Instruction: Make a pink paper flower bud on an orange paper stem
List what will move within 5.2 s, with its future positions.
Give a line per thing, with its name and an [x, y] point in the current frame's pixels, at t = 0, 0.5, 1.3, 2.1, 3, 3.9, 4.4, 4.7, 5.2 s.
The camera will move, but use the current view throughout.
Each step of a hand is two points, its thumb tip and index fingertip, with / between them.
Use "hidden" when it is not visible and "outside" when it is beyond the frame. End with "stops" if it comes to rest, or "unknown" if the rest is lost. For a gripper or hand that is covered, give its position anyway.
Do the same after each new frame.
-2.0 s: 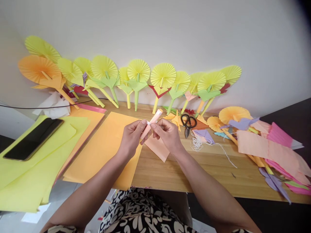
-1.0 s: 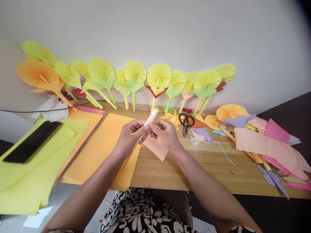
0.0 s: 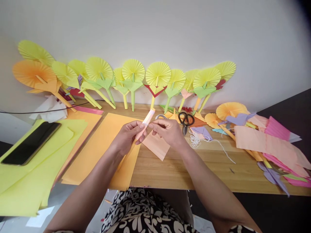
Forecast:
orange paper stem with pink bud: [139, 135] [138, 136] [140, 141] [145, 127] [147, 128] [146, 127] [146, 128] [146, 129] [140, 137]
roll of white tape: [160, 120] hidden hidden [157, 129] [157, 130] [156, 131] stops
left hand: [148, 124]/[144, 132] [147, 124]/[143, 133] [149, 127]/[147, 142] [148, 126]/[145, 127] [145, 132]/[144, 137] [144, 128]/[143, 132] [144, 131]/[143, 136] [147, 131]/[144, 134] [146, 128]/[141, 132]
right hand: [148, 124]/[148, 129] [150, 124]/[147, 129] [148, 131]/[142, 128] [152, 121]/[153, 123] [151, 120]/[154, 126] stops

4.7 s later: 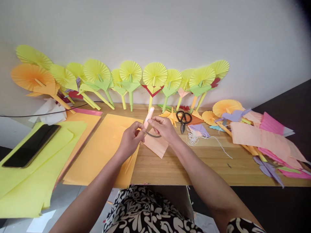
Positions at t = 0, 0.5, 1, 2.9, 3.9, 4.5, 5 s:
orange paper stem with pink bud: [144, 128] [139, 136] [142, 131] [142, 92] [138, 90] [147, 100] [149, 103]
roll of white tape: [154, 129] [153, 131] [155, 129] [160, 107] [154, 110] [160, 114] [160, 116]
black scissors: [183, 120] [183, 120] [183, 120] hidden [189, 116] [193, 122] [193, 119]
left hand: [145, 130]/[143, 133] [144, 126]/[140, 131] [140, 122]/[139, 123] [149, 94]/[153, 93] [144, 89]/[149, 91] [155, 100]/[159, 104] [159, 103]/[161, 108]

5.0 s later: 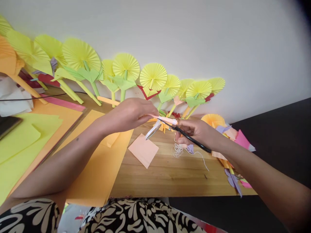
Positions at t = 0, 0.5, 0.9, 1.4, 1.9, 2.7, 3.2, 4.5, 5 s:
orange paper stem with pink bud: [143, 113] [144, 114] [146, 115] [148, 118] [144, 163] [158, 144] [158, 142] [137, 132] [140, 134]
roll of white tape: [153, 130] [150, 137] [151, 133] [155, 137] [155, 137] [159, 143] hidden [162, 139] [158, 130]
black scissors: [185, 135] [183, 134] [182, 136] [184, 144] [187, 150] [192, 157] [213, 152] [190, 163] [190, 163]
left hand: [154, 116]/[156, 120] [152, 115]/[156, 119] [153, 115]/[156, 118] [156, 120]/[158, 120] [150, 164]/[150, 169] [164, 142]/[164, 142] [164, 143]/[165, 145] [140, 122]/[147, 122] [144, 126]/[147, 131]
right hand: [173, 141]/[178, 136] [174, 140]/[180, 138] [172, 140]/[176, 135] [175, 149]/[174, 138] [178, 150]/[177, 139] [183, 157]/[180, 145] [203, 151]/[199, 143] [168, 134]/[170, 134] [168, 127]/[168, 119]

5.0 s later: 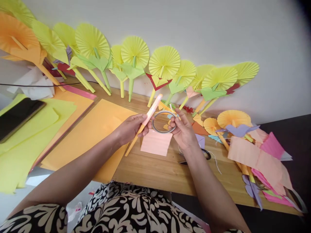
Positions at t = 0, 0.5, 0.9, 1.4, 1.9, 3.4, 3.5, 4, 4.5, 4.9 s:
orange paper stem with pink bud: [145, 123] [148, 133] [148, 135] [147, 131] [163, 115] [178, 124] [178, 125] [176, 125] [171, 125] [164, 116]
roll of white tape: [164, 122] [169, 120] [172, 120] [186, 122] [183, 135] [191, 125] [190, 125] [185, 128] [181, 129] [178, 123]
left hand: [149, 115]/[152, 121] [154, 126]/[158, 135] [155, 128]/[158, 135] [153, 122]/[152, 135] [177, 123]/[178, 116] [172, 129]/[172, 129] [171, 129]/[171, 130] [171, 130]/[174, 126] [169, 127]/[168, 126] [165, 119]/[164, 118]
right hand: [176, 118]/[177, 111] [179, 118]/[181, 114] [181, 116]/[186, 111] [198, 114]/[197, 114] [190, 123]/[184, 111] [197, 118]/[191, 117] [196, 118]/[189, 117] [186, 120]/[183, 121] [180, 122]/[177, 123] [177, 125]/[176, 122]

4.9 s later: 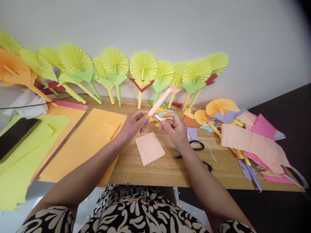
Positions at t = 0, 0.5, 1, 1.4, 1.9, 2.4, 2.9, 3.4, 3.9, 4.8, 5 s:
orange paper stem with pink bud: [150, 115] [154, 118] [155, 119] [154, 119] [155, 123] [155, 126] [157, 122] [155, 124] [156, 124] [152, 117] [152, 117]
roll of white tape: [163, 119] [164, 120] [164, 121] [163, 121] [164, 122] [162, 126] [161, 127] [161, 128] [162, 130] [164, 120] [164, 120]
left hand: [150, 117]/[150, 116] [155, 120]/[154, 119] [155, 120]/[153, 123] [154, 118]/[151, 123] [155, 121]/[153, 128] [157, 125]/[155, 134] [158, 123]/[157, 123] [154, 123]/[155, 130] [155, 121]/[153, 128] [152, 119]/[153, 122] [152, 118]/[153, 123]
right hand: [162, 121]/[162, 118] [159, 123]/[162, 121] [158, 123]/[160, 122] [159, 122]/[161, 121] [158, 124]/[156, 119] [157, 127]/[157, 127] [159, 122]/[159, 123] [161, 123]/[158, 118] [160, 122]/[161, 124] [161, 120]/[160, 115] [159, 122]/[157, 111]

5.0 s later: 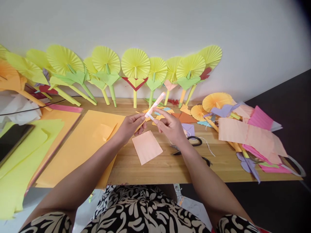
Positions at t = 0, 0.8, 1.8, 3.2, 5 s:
orange paper stem with pink bud: [147, 115] [146, 116] [148, 118] [149, 119] [108, 121]
roll of white tape: [158, 118] [157, 121] [161, 117] [160, 123] [118, 148]
left hand: [147, 117]/[148, 122] [148, 118]/[148, 122] [149, 119]/[150, 122] [150, 120]/[153, 121] [105, 122]/[112, 128]
right hand: [154, 120]/[151, 109] [153, 121]/[149, 113] [158, 118]/[156, 119] [159, 115]/[157, 120] [197, 150]/[190, 141]

